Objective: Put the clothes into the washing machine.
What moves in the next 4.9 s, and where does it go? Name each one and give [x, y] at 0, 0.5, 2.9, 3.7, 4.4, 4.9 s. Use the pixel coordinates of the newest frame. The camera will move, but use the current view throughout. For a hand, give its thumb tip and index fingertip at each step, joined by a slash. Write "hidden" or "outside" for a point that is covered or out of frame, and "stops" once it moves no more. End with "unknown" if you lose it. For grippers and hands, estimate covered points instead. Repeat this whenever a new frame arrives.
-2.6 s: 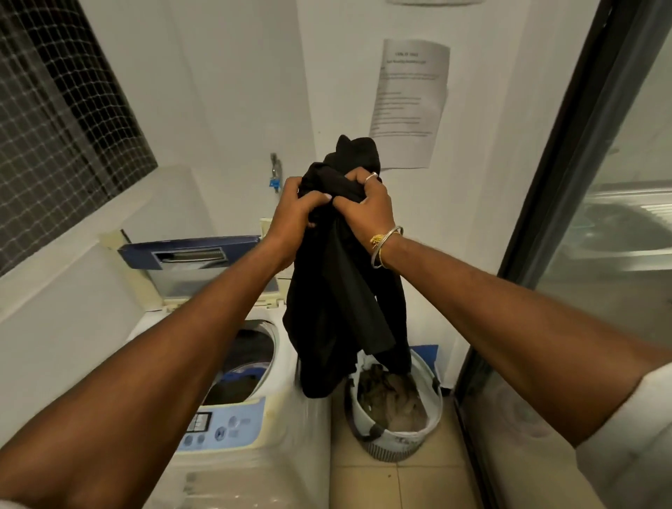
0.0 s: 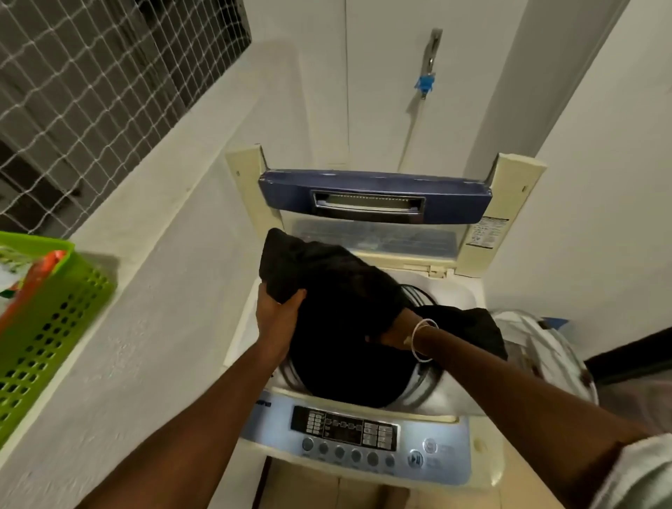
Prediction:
black garment: [346, 320] [361, 346] [357, 351] [363, 336] stops
left hand: [309, 289]/[283, 276] [354, 330]/[341, 316] [329, 392]/[328, 376] [412, 304]/[413, 302] [575, 339]/[572, 331] [520, 368]/[503, 350]
right hand: [377, 343]/[385, 324] [380, 350]/[383, 320] [356, 372]/[357, 366] [416, 306]/[418, 302] [579, 341]/[578, 333] [537, 377]/[538, 362]

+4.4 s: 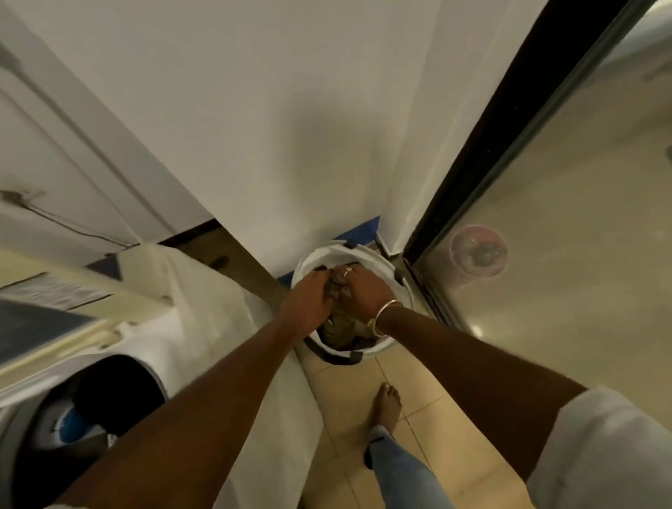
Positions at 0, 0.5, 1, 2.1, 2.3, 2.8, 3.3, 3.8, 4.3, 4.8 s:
olive green garment: [338, 329] [338, 329] [325, 317] [306, 218] [264, 251] [81, 381] [101, 415] [101, 415] [101, 415] hidden
left hand: [333, 293]/[332, 280] [337, 311]/[322, 297] [329, 304]/[330, 286] [262, 241]/[257, 208] [157, 331]/[136, 294] outside outside [266, 376]/[271, 354] [333, 311]/[332, 302] [349, 298]/[340, 291]
right hand: [337, 292]/[339, 278] [357, 307]/[357, 287] [328, 323]/[333, 308] [335, 248]/[320, 209] [276, 326]/[253, 287] outside outside/[64, 476] [305, 368]/[304, 352] [365, 314]/[367, 307] [360, 305]/[362, 289]

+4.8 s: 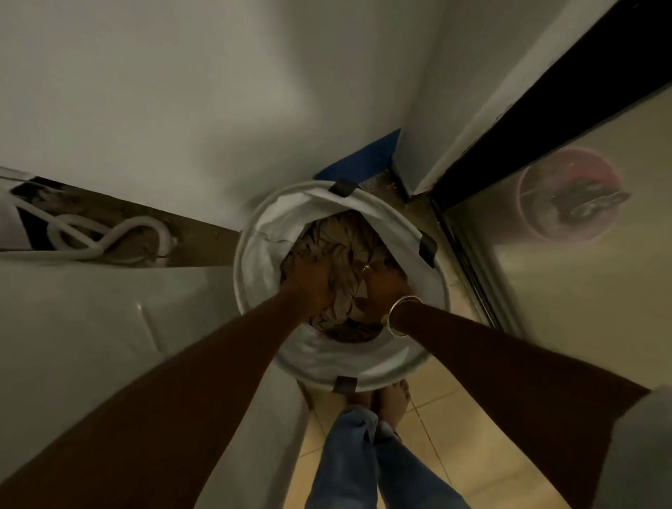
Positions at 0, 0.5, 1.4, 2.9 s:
large beige cloth: [342, 273] [337, 277] [302, 244] hidden
left hand: [340, 283]/[326, 266] [333, 299]/[320, 263] [304, 294]/[289, 262] unknown
right hand: [358, 294]/[363, 264] [347, 282]/[344, 254] [338, 265]/[333, 232] unknown

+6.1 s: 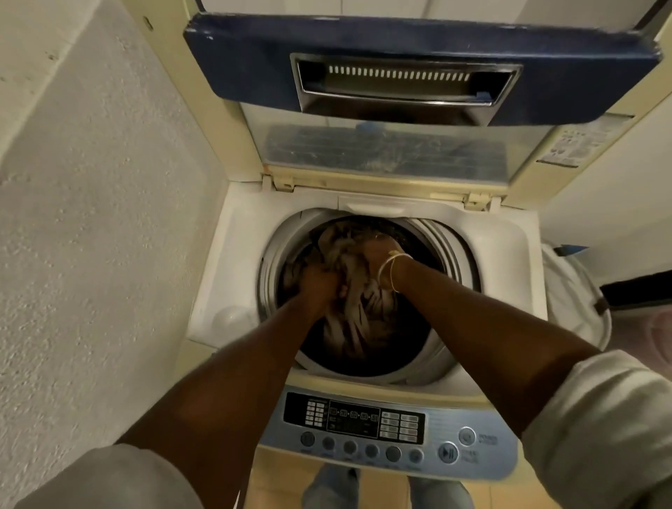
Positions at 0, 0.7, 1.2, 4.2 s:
large beige cloth: [355, 294] [340, 277] stops
cream and orange striped cloth: [524, 308] [524, 308] [524, 308] [597, 296]
white fabric laundry basket: [574, 299] [574, 299] [574, 299] [546, 300]
left hand: [338, 278]/[337, 275] [412, 233]/[410, 231] [662, 220]/[652, 217] unknown
right hand: [351, 255]/[358, 247] [426, 231]/[424, 230] [655, 217]/[652, 222] [602, 290]/[593, 279]

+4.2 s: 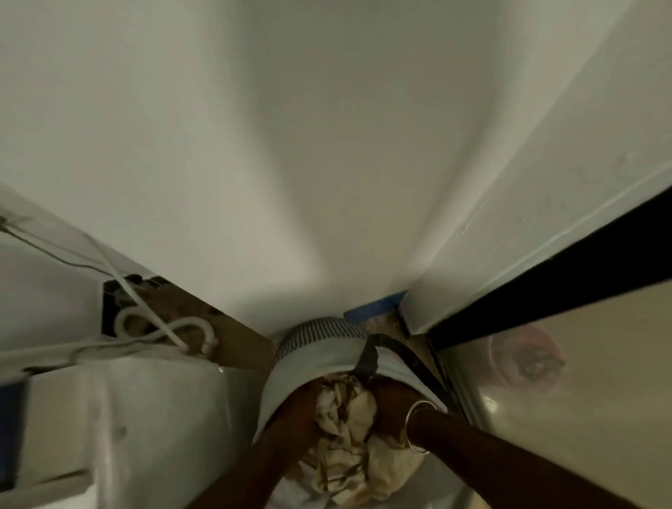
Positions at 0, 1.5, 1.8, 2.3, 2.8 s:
white fabric laundry basket: [357, 404] [376, 456] stops

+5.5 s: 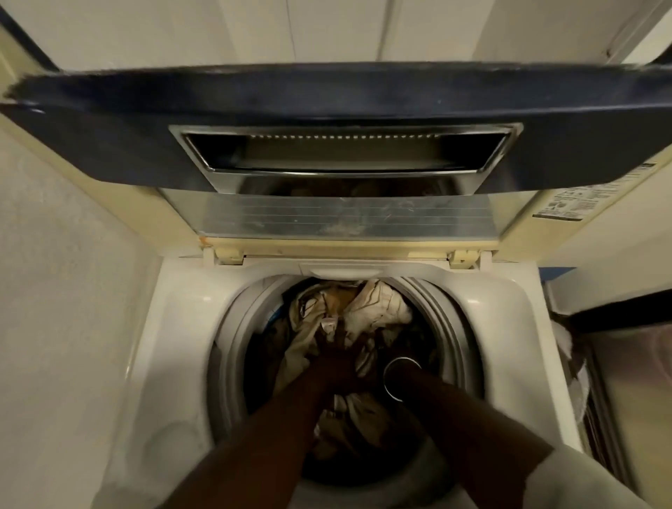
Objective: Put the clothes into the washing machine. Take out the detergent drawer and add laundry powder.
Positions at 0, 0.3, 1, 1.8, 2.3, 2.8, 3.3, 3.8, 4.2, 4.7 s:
cream and orange striped cloth: hidden [352, 356] [337, 392] [342, 414] stops
white detergent drawer: [344, 271] [344, 271] [344, 271] [344, 271] [341, 269] [346, 277] [345, 288] [344, 290] [344, 319] [339, 319]

